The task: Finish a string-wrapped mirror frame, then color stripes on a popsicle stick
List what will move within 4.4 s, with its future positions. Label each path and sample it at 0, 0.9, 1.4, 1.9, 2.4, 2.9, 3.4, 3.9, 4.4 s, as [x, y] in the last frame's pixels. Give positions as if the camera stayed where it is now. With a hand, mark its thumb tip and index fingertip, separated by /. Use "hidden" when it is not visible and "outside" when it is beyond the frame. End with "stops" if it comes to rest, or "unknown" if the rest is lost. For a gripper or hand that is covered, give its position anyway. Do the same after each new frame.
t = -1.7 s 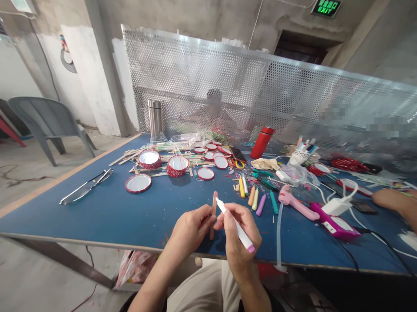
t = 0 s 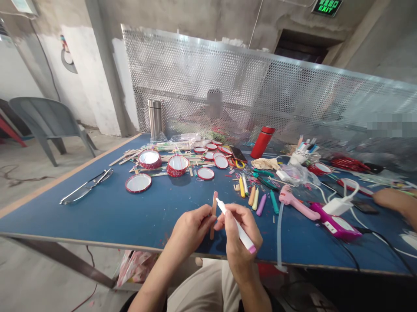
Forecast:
right hand: [228, 213]/[225, 210] [231, 211]/[228, 209] [229, 213]/[226, 207] [238, 216]/[234, 211] [231, 226]/[226, 219] [232, 227]/[225, 221] [226, 229]/[219, 223] stops

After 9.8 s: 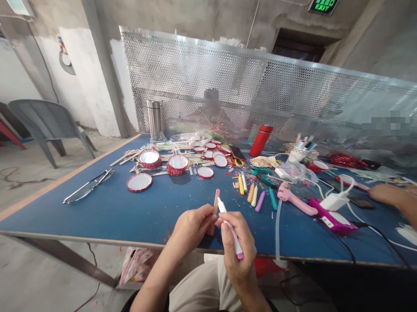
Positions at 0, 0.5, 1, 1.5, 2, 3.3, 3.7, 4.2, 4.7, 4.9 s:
white marker with pink end: [231, 228] [232, 227] [231, 227] [231, 227] [231, 225] [256, 221] [239, 193] stops
right hand: [228, 226]/[220, 219] [229, 226]/[222, 220] [228, 225]/[221, 219] [227, 225]/[220, 219] [228, 224]/[221, 217] [246, 232]/[248, 210] [233, 204]/[234, 191] [245, 193]/[245, 187] [266, 199]/[264, 202] [264, 197]/[262, 203]

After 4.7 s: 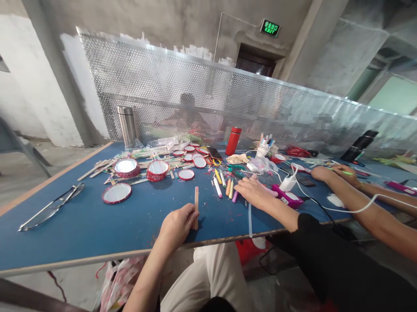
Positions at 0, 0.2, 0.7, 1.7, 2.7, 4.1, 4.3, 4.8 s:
purple marker: [235, 196] [235, 197] [226, 211] [213, 214] [228, 210] [241, 198] stops
right hand: [240, 190]/[239, 193] [239, 189]/[237, 194] [217, 201]/[217, 199] [207, 210]/[202, 206] [226, 206]/[221, 201] [222, 180]/[226, 179] [222, 178]/[225, 177] [220, 187]/[220, 189]

